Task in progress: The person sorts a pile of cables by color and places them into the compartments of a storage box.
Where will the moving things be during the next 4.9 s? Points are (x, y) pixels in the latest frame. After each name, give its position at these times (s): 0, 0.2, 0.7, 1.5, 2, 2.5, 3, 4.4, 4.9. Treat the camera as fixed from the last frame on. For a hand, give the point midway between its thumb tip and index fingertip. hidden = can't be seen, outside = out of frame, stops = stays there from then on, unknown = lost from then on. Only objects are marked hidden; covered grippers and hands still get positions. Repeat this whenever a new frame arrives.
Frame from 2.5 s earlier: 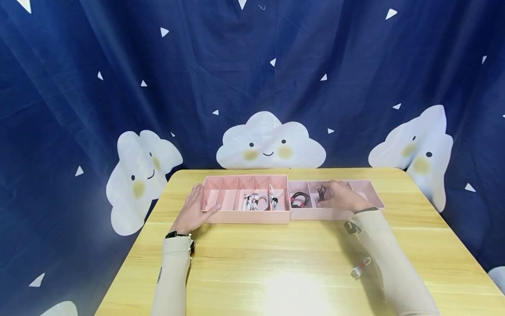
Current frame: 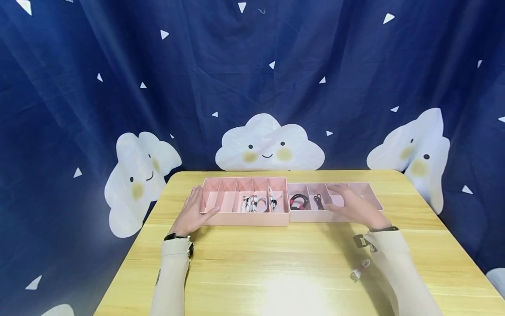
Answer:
right hand: (325, 197) (329, 200) (340, 213) (348, 229) (352, 242) (354, 251) (353, 260) (354, 269) (354, 269)

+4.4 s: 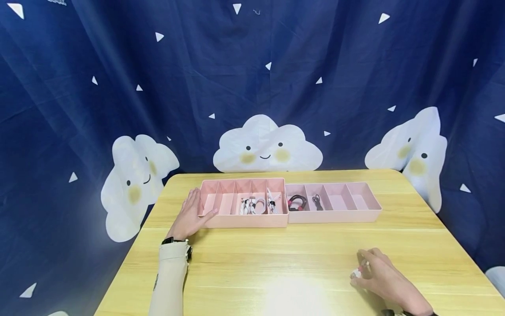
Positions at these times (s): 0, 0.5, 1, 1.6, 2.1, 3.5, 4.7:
bundled white cable with red tie: (359, 270) (360, 269) (360, 268) (360, 267) (358, 266) (348, 248) (328, 227)
right hand: (353, 270) (353, 270) (355, 268) (355, 266) (353, 264) (342, 249) (324, 223)

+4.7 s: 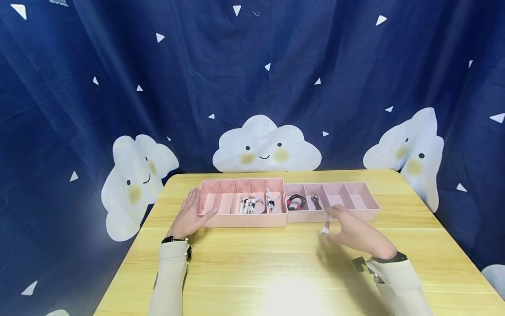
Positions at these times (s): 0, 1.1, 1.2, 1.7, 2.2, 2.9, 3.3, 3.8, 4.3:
bundled white cable with red tie: (327, 226) (312, 212) (310, 212) (298, 205) (284, 199) (264, 195) (255, 194) (247, 194) (241, 195)
right hand: (323, 222) (308, 210) (306, 209) (295, 202) (278, 197) (258, 193) (249, 193) (242, 193) (235, 193)

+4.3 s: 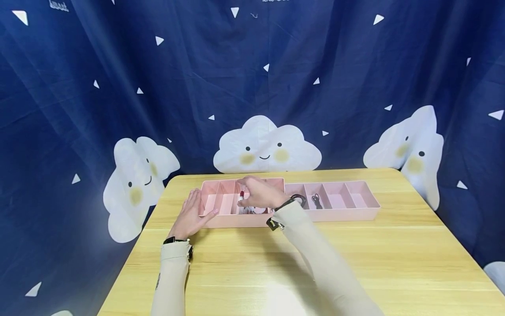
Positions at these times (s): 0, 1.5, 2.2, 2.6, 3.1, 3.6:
bundled white cable with red tie: (241, 195) (229, 197) (226, 200) (226, 201) stops
right hand: (236, 194) (222, 195) (220, 202) (221, 206) (221, 206) (219, 200)

